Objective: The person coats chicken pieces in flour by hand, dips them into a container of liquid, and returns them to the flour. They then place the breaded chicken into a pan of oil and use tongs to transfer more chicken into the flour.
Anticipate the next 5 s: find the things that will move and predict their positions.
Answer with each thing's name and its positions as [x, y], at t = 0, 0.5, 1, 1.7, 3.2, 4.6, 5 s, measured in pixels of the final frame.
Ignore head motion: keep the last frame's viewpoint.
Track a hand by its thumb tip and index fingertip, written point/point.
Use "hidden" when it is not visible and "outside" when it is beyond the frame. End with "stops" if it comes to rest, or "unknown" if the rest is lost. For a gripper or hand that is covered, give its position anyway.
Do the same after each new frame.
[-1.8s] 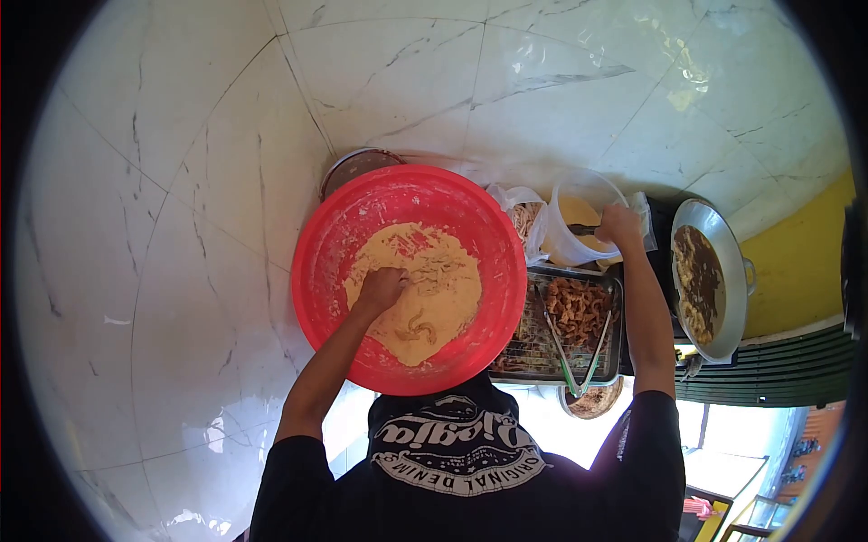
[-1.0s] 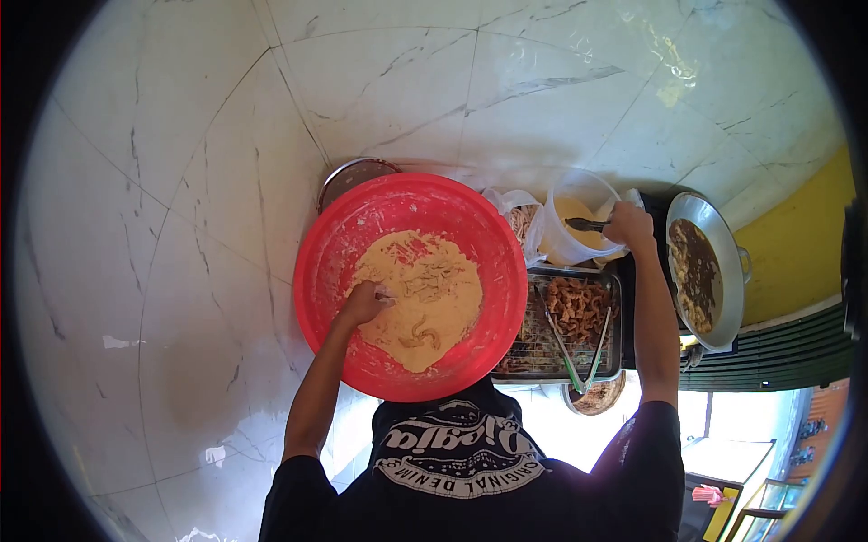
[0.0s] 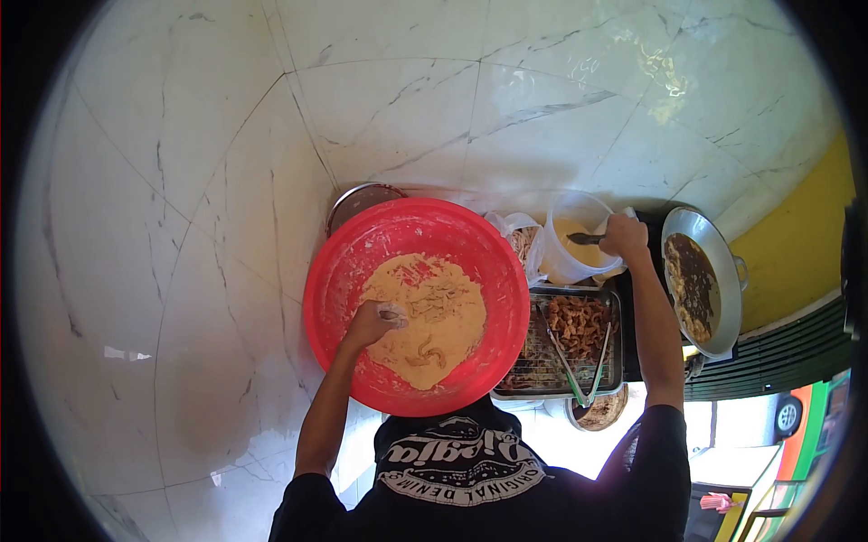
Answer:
black tongs: [589, 238] [590, 240] [573, 217] [457, 323] [590, 234] [594, 238] [588, 242]
small battered chicken strip: hidden hidden [525, 200] [423, 341] hidden hidden hidden
left hand: [398, 319]/[402, 313] [386, 312]/[386, 303] [389, 312]/[391, 302] [382, 309]/[389, 301] [416, 314]/[415, 308] [390, 317]/[390, 310] [389, 322]/[386, 317]
right hand: [611, 240]/[616, 229] [610, 249]/[616, 238] [590, 238]/[598, 218] [484, 332]/[482, 317] [614, 239]/[616, 227] [613, 248]/[618, 237] [609, 246]/[614, 237]

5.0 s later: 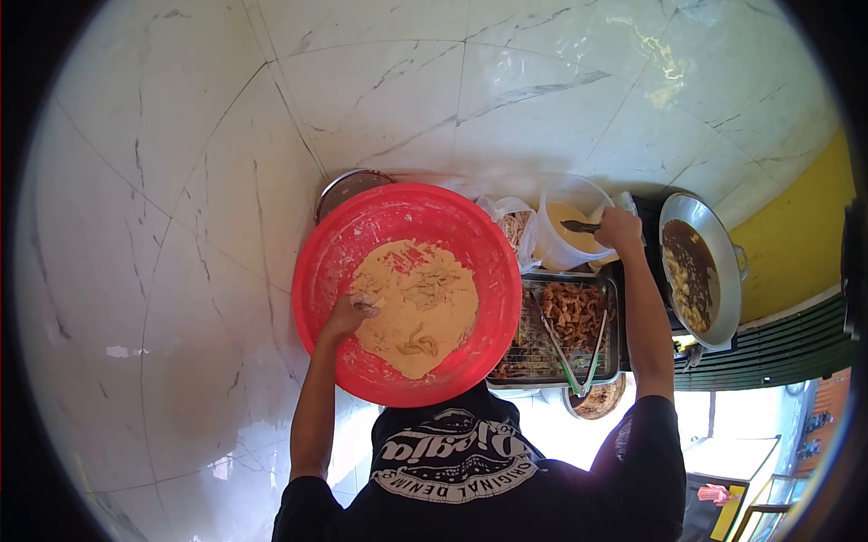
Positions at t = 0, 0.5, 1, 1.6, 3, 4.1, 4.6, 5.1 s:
black tongs: [583, 228] [591, 228] [595, 221] [523, 244] [532, 235] [577, 226] [574, 233] [600, 194]
left hand: [378, 310]/[376, 306] [379, 307]/[381, 303] [379, 304]/[382, 301] [380, 303]/[385, 300] [411, 287]/[411, 277] [399, 300]/[400, 295] [388, 299]/[386, 297] [389, 301]/[386, 285]
right hand: [605, 231]/[610, 223] [615, 236]/[621, 224] [612, 239]/[623, 223] [549, 261]/[551, 248] [555, 253]/[557, 240] [599, 228]/[601, 220] [594, 233]/[600, 224] [622, 209]/[629, 199]

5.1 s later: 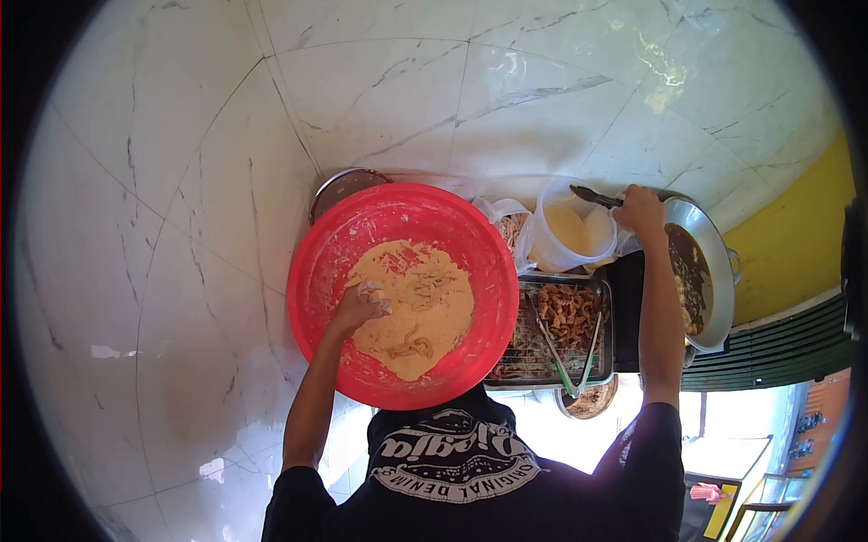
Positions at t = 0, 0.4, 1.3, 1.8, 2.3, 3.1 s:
black tongs: [598, 198] [589, 216] [587, 227] [587, 224] [502, 260] [450, 325]
small battered chicken strip: hidden hidden hidden hidden [457, 252] [410, 331]
left hand: [385, 303]/[382, 286] [377, 290]/[380, 280] [381, 294]/[381, 285] [369, 288]/[377, 285] [364, 289]/[369, 283] [354, 289]/[359, 284]
right hand: [620, 213]/[626, 204] [609, 230]/[618, 220] [602, 243]/[616, 229] [600, 244]/[616, 229] [528, 275]/[530, 262] [482, 331]/[482, 320]

